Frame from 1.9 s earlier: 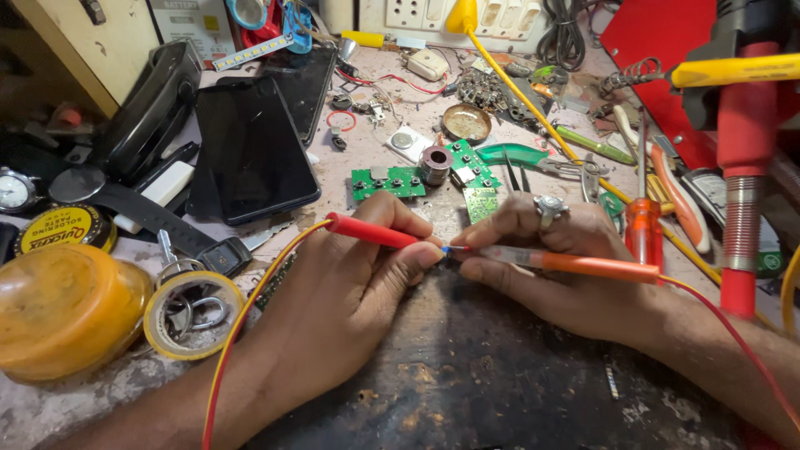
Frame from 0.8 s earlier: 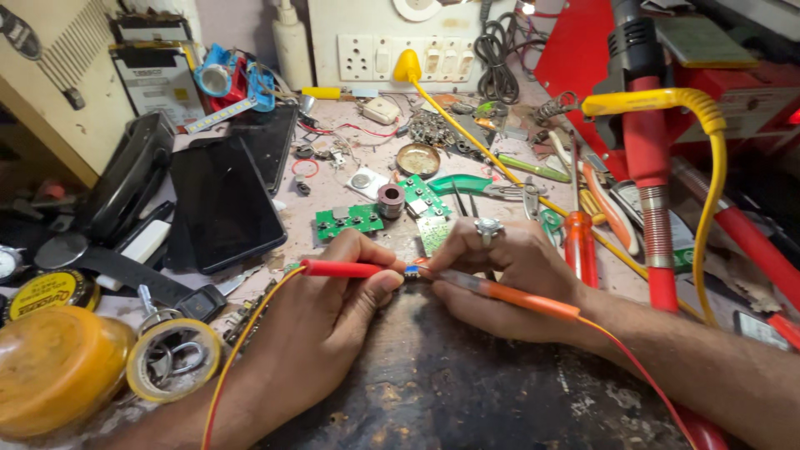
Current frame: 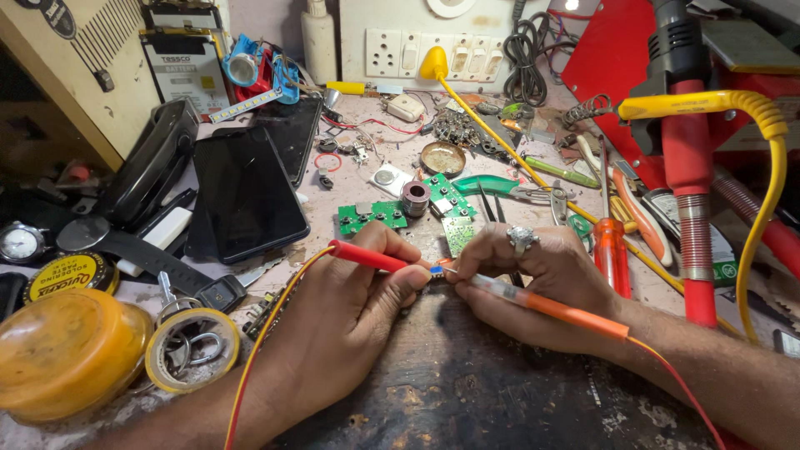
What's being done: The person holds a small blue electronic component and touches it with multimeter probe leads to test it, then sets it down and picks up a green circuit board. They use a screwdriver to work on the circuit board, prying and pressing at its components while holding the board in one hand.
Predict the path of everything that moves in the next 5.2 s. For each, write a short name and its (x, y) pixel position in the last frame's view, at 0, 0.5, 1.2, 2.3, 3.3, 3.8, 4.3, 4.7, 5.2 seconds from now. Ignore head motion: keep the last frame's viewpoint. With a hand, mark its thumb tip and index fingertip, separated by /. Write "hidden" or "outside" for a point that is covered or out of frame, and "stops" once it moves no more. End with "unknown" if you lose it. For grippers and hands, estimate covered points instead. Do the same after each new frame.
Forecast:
red test probe: (371, 257) (367, 255) (358, 239) (359, 236) (362, 234) (365, 231) stops
orange test probe with LED: (545, 305) (539, 307) (535, 297) (534, 289) stops
left hand: (420, 270)/(408, 269) (418, 273)/(409, 270) (416, 262)/(416, 267) (414, 255)/(411, 258) stops
right hand: (464, 292)/(465, 279) (458, 293)/(448, 268) (471, 299)/(477, 290) (468, 290)/(481, 282) (469, 294)/(482, 288) stops

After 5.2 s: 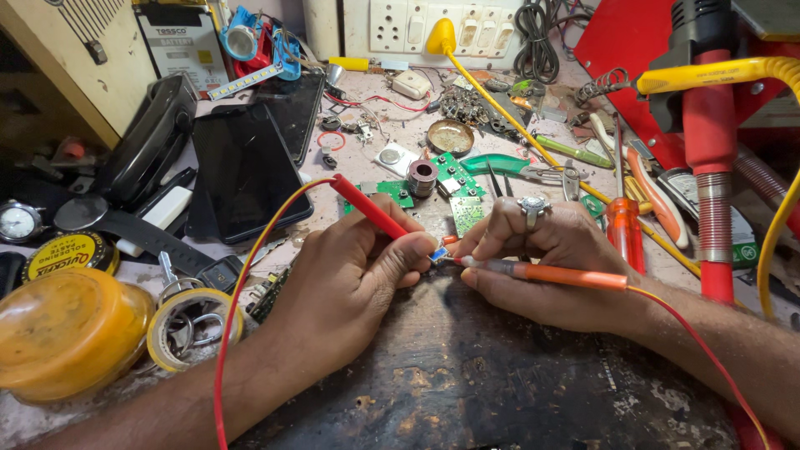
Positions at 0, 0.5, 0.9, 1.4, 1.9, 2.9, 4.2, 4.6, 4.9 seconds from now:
left hand: (426, 237)/(418, 248) (427, 235)/(419, 249) (425, 236)/(418, 247) (419, 232)/(415, 237) (428, 229)/(417, 236) (426, 232)/(417, 230) (423, 230)/(416, 235) stops

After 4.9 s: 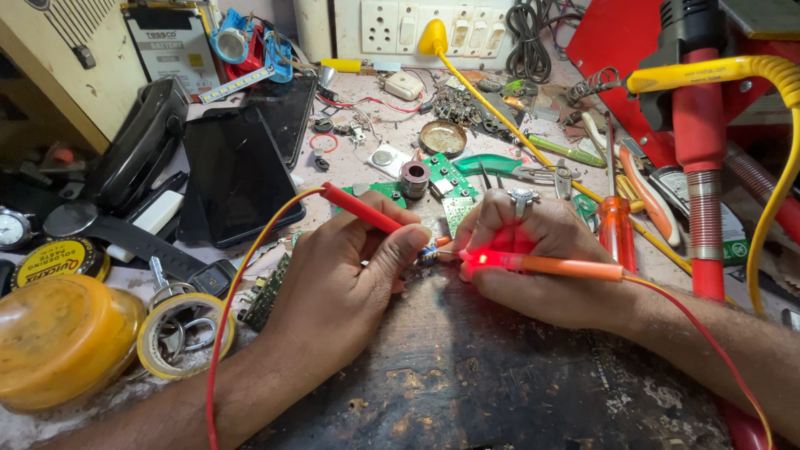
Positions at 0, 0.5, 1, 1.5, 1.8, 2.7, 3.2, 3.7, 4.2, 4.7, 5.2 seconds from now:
left hand: (422, 231)/(411, 239) (421, 232)/(411, 237) (421, 231)/(412, 239) (419, 231)/(409, 238) (411, 224)/(409, 237) (401, 216)/(412, 230) (400, 215)/(411, 229) (402, 217)/(412, 230) stops

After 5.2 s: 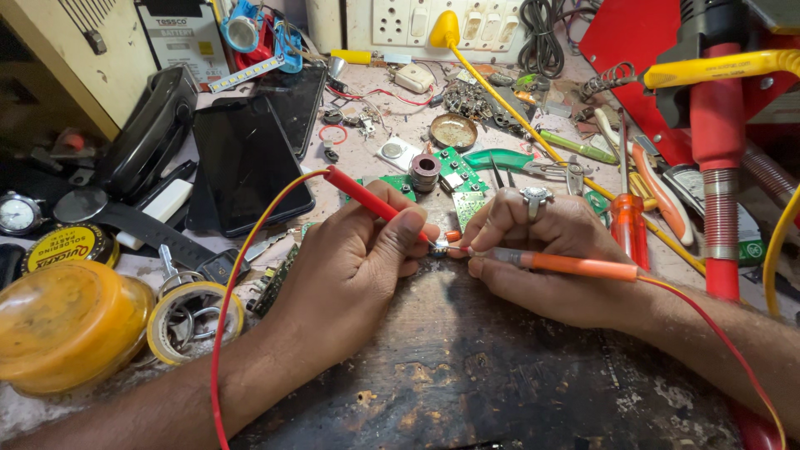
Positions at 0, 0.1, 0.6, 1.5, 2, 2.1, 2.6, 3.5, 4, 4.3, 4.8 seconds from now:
red test probe: (366, 196) (366, 197) (366, 197) (369, 199) (382, 207) (384, 210) (357, 193) (357, 228) (371, 250) (392, 258) (395, 263)
orange test probe with LED: (552, 262) (551, 263) (550, 263) (551, 270) (505, 287) (505, 283) (481, 278) (502, 312) (544, 313) (518, 330) (530, 313)
small blue electronic component: (439, 247) (439, 247) (439, 247) (439, 248) (443, 262) (442, 260) (433, 255) (449, 277) (449, 277) (457, 276) (465, 270)
left hand: (414, 213)/(416, 226) (415, 213)/(416, 227) (415, 212)/(418, 227) (415, 207)/(414, 227) (420, 225)/(417, 231) (422, 224)/(417, 230) (403, 197)/(407, 221) (412, 236)/(409, 246) (429, 253)/(425, 249) (444, 262)/(436, 254) (442, 265)/(433, 261)
right hand: (480, 268)/(481, 260) (479, 268)/(480, 261) (478, 267)/(479, 260) (468, 249)/(471, 234) (451, 275)/(450, 255) (451, 272)/(447, 251) (442, 265)/(438, 241) (438, 313)/(467, 260) (464, 296)/(482, 273) (462, 290)/(473, 261) (478, 296)/(492, 246)

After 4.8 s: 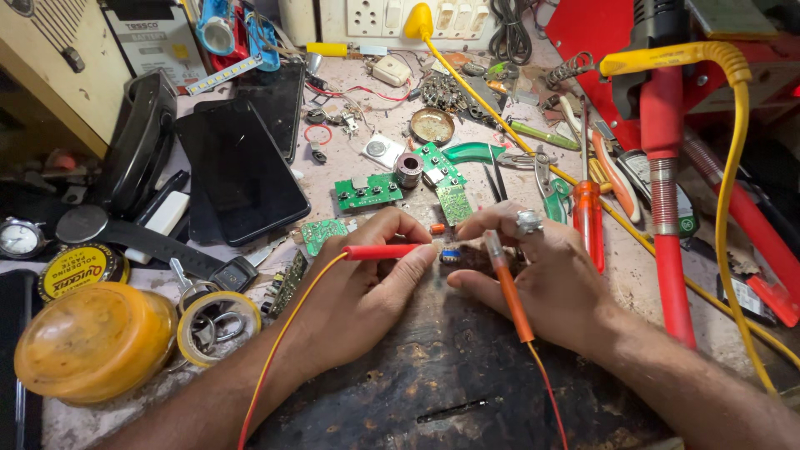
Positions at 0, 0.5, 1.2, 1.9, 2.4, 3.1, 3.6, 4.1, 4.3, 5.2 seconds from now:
orange test probe with LED: (508, 286) (546, 305) (545, 307) (530, 309) stops
right hand: (461, 274)/(471, 229) (491, 285)/(505, 272) (483, 285)/(499, 283) (472, 288)/(486, 283) (470, 287)/(485, 278) (467, 284)/(479, 278) (467, 287)/(475, 280) (466, 287)/(479, 281) stops

